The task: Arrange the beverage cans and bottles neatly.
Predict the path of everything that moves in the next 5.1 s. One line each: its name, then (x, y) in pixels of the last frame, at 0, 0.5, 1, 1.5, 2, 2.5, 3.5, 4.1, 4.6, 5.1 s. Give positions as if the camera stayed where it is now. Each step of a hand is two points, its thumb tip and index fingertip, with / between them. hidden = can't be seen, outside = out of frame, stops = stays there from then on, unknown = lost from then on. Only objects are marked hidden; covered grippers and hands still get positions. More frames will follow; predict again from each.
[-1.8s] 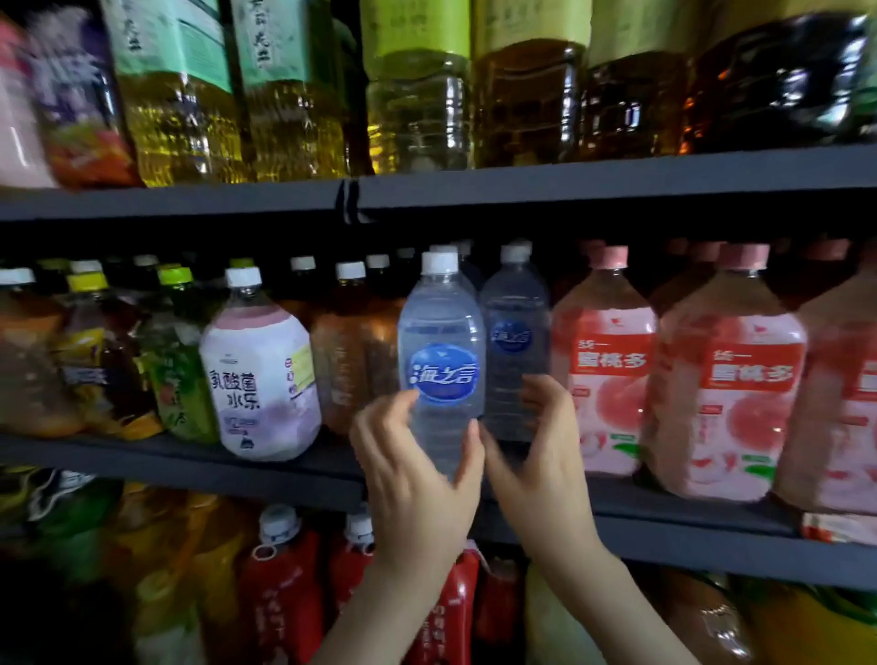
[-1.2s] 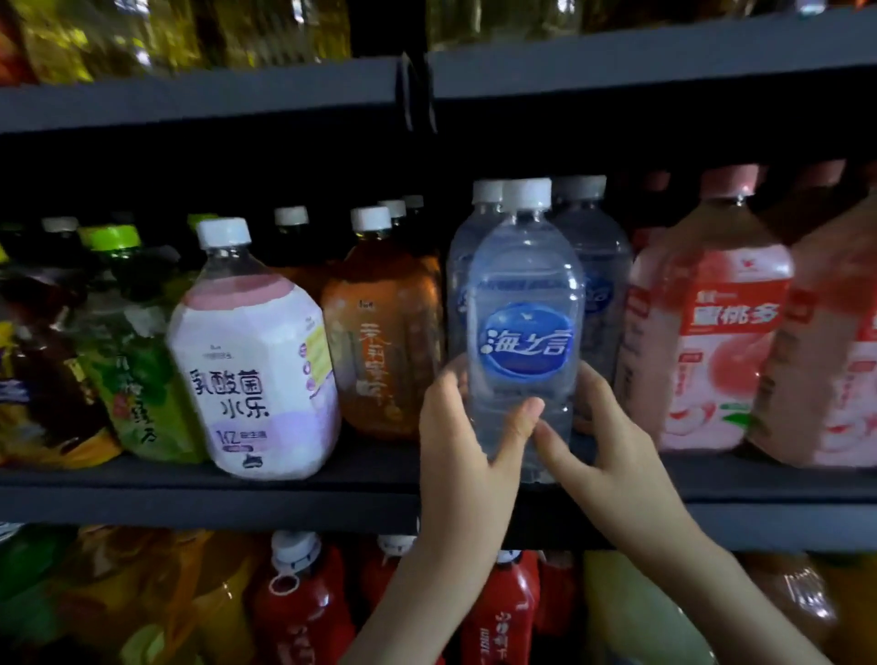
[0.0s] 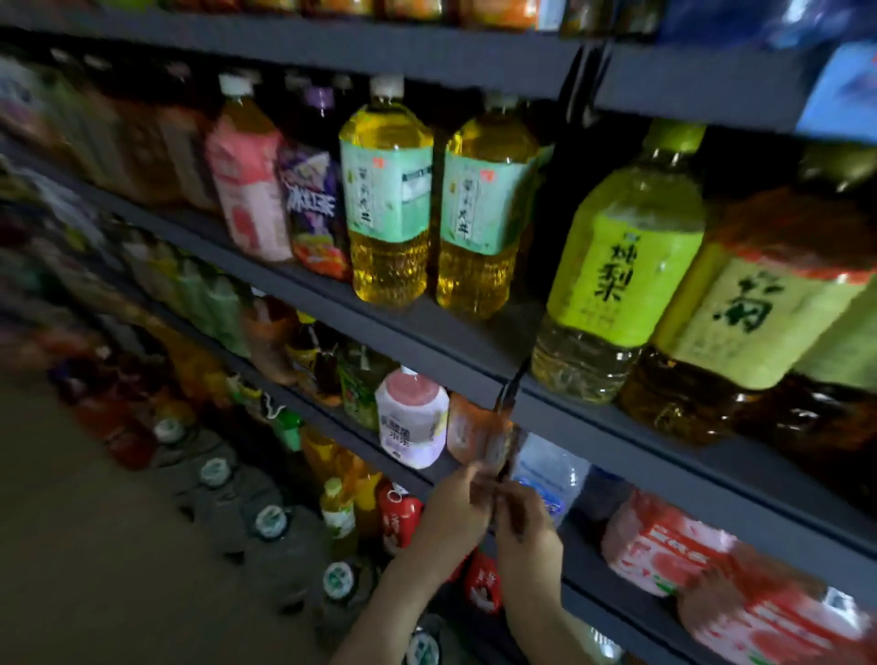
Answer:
jasmine tea bottle with mint-green label: (386, 199) (386, 199) (386, 199) (386, 199) (386, 199) (387, 219) (387, 215) (268, 123) hidden hidden
left hand: (489, 488)/(501, 476) (391, 322)/(409, 331) outside (16, 97)/(42, 114) (102, 173)/(117, 179) (241, 205)/(199, 160) (313, 240)/(286, 186) (108, 169)/(126, 174) outside outside
right hand: (501, 502)/(489, 493) (410, 311)/(407, 312) (343, 43)/(348, 32) (148, 139)/(181, 142) unknown

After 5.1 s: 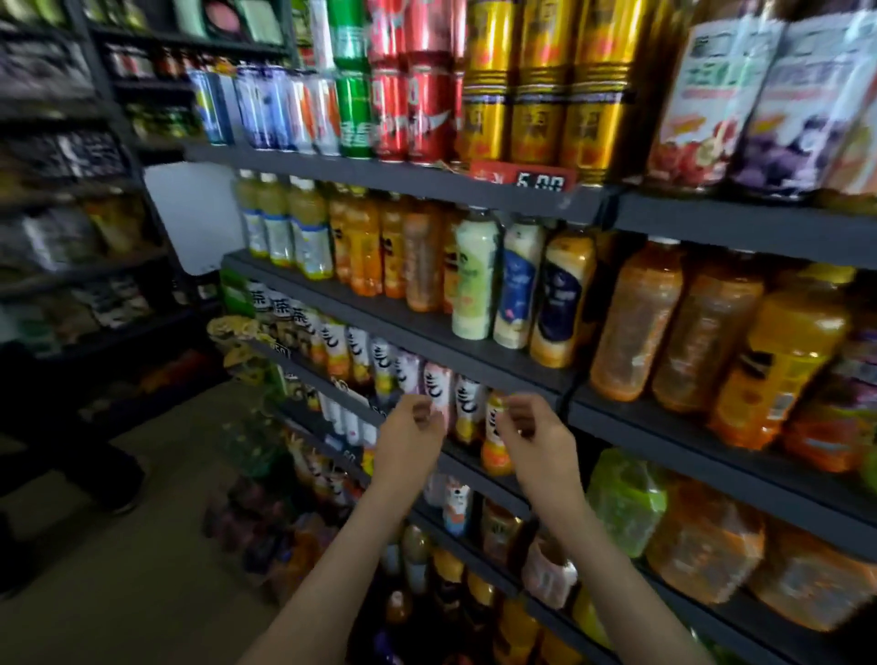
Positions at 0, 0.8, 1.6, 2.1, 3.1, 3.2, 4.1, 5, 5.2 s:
left hand: (438, 405)/(432, 395) (233, 157)/(230, 147) (217, 112)/(208, 106) (223, 114)/(226, 109) (259, 125)/(262, 121) (258, 125)/(263, 123) (251, 117)/(244, 89) (267, 105)/(244, 45) (278, 103)/(274, 59)
right hand: (498, 412)/(501, 402) (272, 168)/(271, 153) (212, 119)/(218, 99) (243, 127)/(249, 104) (253, 129)/(261, 79) (253, 112)/(256, 65) (270, 87)/(275, 56) (280, 90)/(279, 53) (303, 87)/(310, 60)

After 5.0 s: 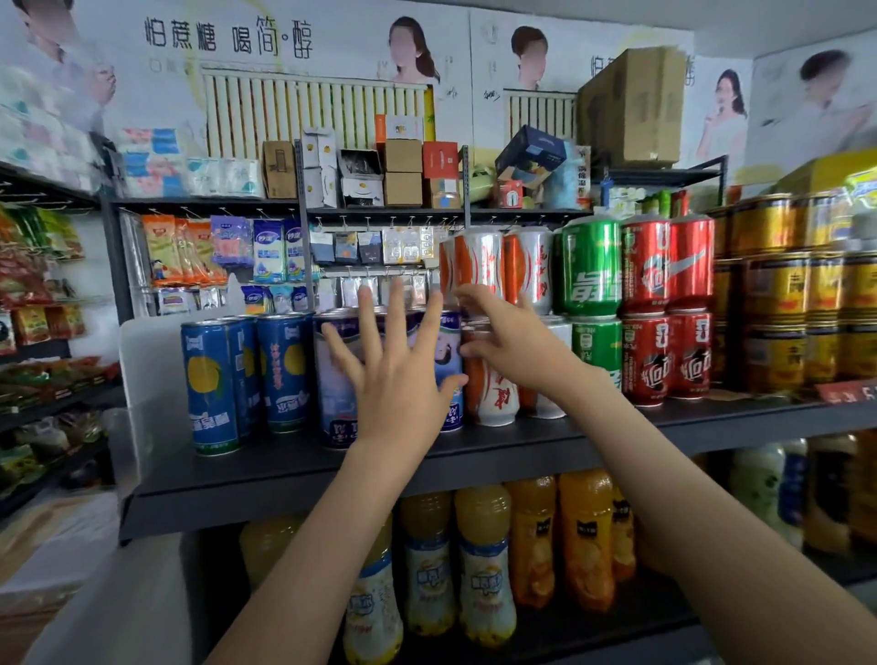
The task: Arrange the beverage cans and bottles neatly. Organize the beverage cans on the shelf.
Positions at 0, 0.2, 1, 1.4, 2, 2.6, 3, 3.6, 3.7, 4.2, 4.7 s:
blue can with yellow fruit picture: (212, 387) (212, 387) (212, 387) (212, 387) (212, 387) (212, 387) (212, 387) (230, 375) (230, 375) (227, 385) (227, 385)
left hand: (464, 367)/(439, 283) (500, 361)/(488, 302) (538, 334)/(511, 298) (613, 278)/(574, 271) (620, 302)/(567, 283) (477, 348)/(455, 309) (262, 379)/(199, 341) (262, 402)/(221, 400) (264, 404)/(216, 396) (371, 404)/(326, 380) (355, 404)/(318, 383)
right hand: (462, 340)/(455, 291) (534, 334)/(528, 300) (590, 293)/(589, 241) (616, 287)/(635, 213) (681, 354)/(709, 317) (511, 391)/(517, 346) (366, 405)/(390, 361) (328, 407)/(354, 363) (330, 407)/(354, 361) (392, 405)/(433, 355) (380, 413)/(413, 385)

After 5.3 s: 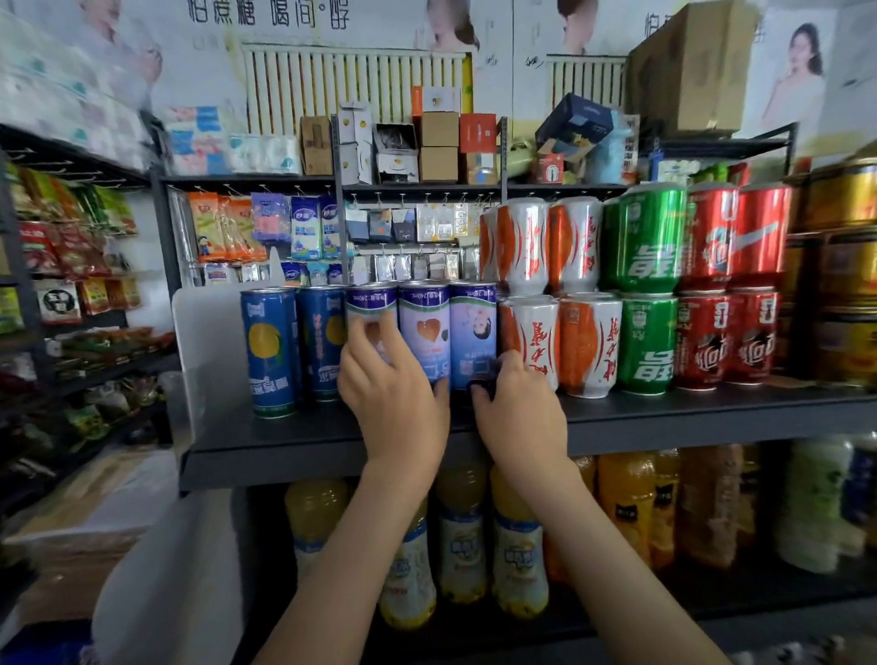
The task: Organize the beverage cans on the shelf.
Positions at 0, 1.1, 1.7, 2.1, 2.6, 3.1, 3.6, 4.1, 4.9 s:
left hand: (446, 389)/(389, 320) (563, 361)/(502, 344) (566, 365)/(505, 339) (657, 355)/(620, 334) (662, 356)/(637, 345) (723, 356)/(626, 327) (718, 357)/(628, 328) (857, 339)/(823, 323) outside/(816, 304)
right hand: (477, 376)/(497, 366) (579, 362)/(623, 277) (594, 367)/(624, 277) (657, 363)/(697, 303) (671, 363)/(697, 295) (738, 357)/(757, 320) (736, 353)/(752, 328) (869, 333)/(875, 310) outside

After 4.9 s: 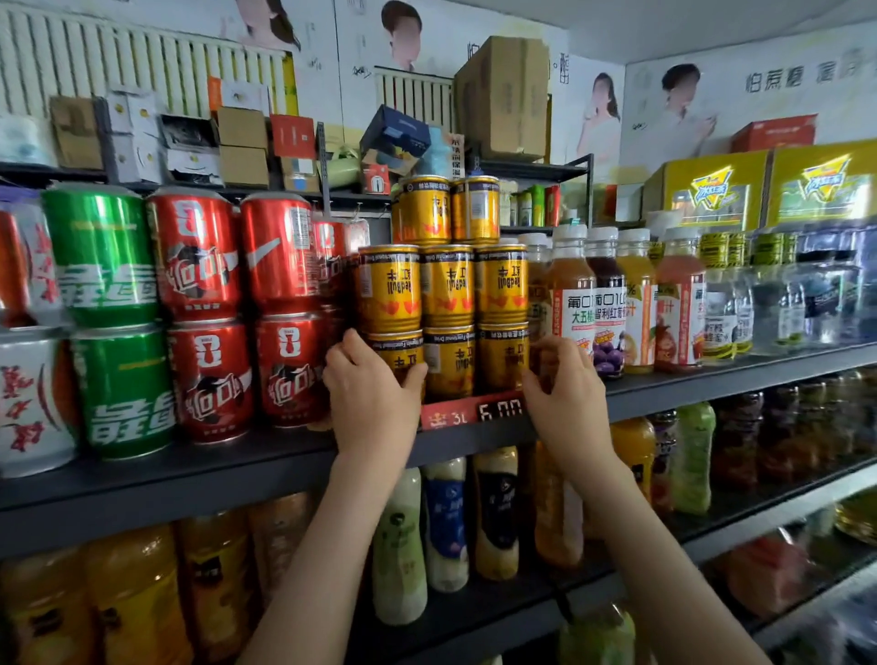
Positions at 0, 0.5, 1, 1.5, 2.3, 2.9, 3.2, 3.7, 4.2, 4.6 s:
orange juice bottle with white cap: (634, 302) (634, 302) (634, 302) (634, 302) (634, 302) (615, 311) (620, 311) (623, 310) (639, 308) (639, 308)
left hand: (419, 360)/(351, 330) (590, 341)/(545, 321) (581, 340)/(535, 328) (579, 338)/(534, 322) (652, 330)/(624, 304) (644, 233)/(609, 215) (659, 232)/(617, 242) (660, 238)/(612, 231) (666, 258)/(640, 214) (675, 288)/(658, 229)
right hand: (525, 366)/(538, 338) (613, 353)/(637, 325) (591, 352)/(618, 321) (591, 354)/(620, 315) (687, 334)/(710, 303) (691, 312)/(702, 278) (681, 306)/(701, 260) (675, 312)/(698, 267) (673, 351)/(700, 284) (668, 350)/(692, 288)

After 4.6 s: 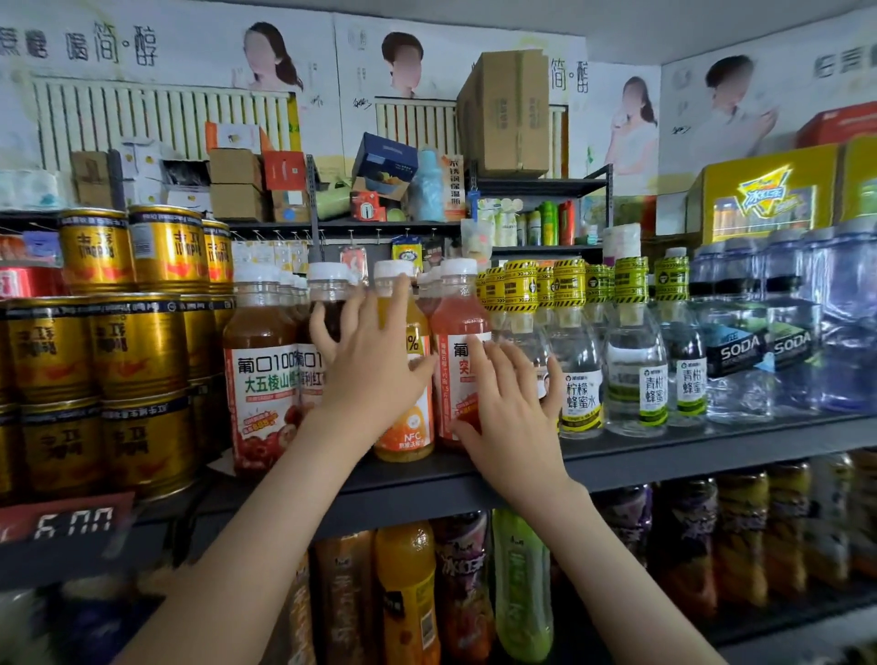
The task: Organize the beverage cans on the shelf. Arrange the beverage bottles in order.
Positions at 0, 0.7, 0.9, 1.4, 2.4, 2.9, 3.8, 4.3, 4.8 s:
lemon honey water bottle with yellow cap: (522, 336) (525, 358) (522, 356) (520, 362) (520, 362) (520, 362) hidden hidden hidden
tall Ganten water bottle: (852, 315) (852, 315) (852, 315) (852, 315) (852, 315) (852, 315) (870, 314) outside outside
left hand: (438, 342)/(398, 261) (567, 400)/(497, 373) (554, 400)/(487, 376) (634, 392)/(598, 351) (741, 405)/(729, 357) (740, 406)/(731, 332) outside/(843, 321) (862, 390)/(814, 362) (868, 378)/(822, 351)
right hand: (457, 426)/(478, 341) (618, 423)/(636, 373) (630, 429)/(639, 379) (690, 406)/(725, 365) (784, 377)/(826, 338) (776, 379)/(789, 347) outside outside/(866, 356) outside/(866, 354)

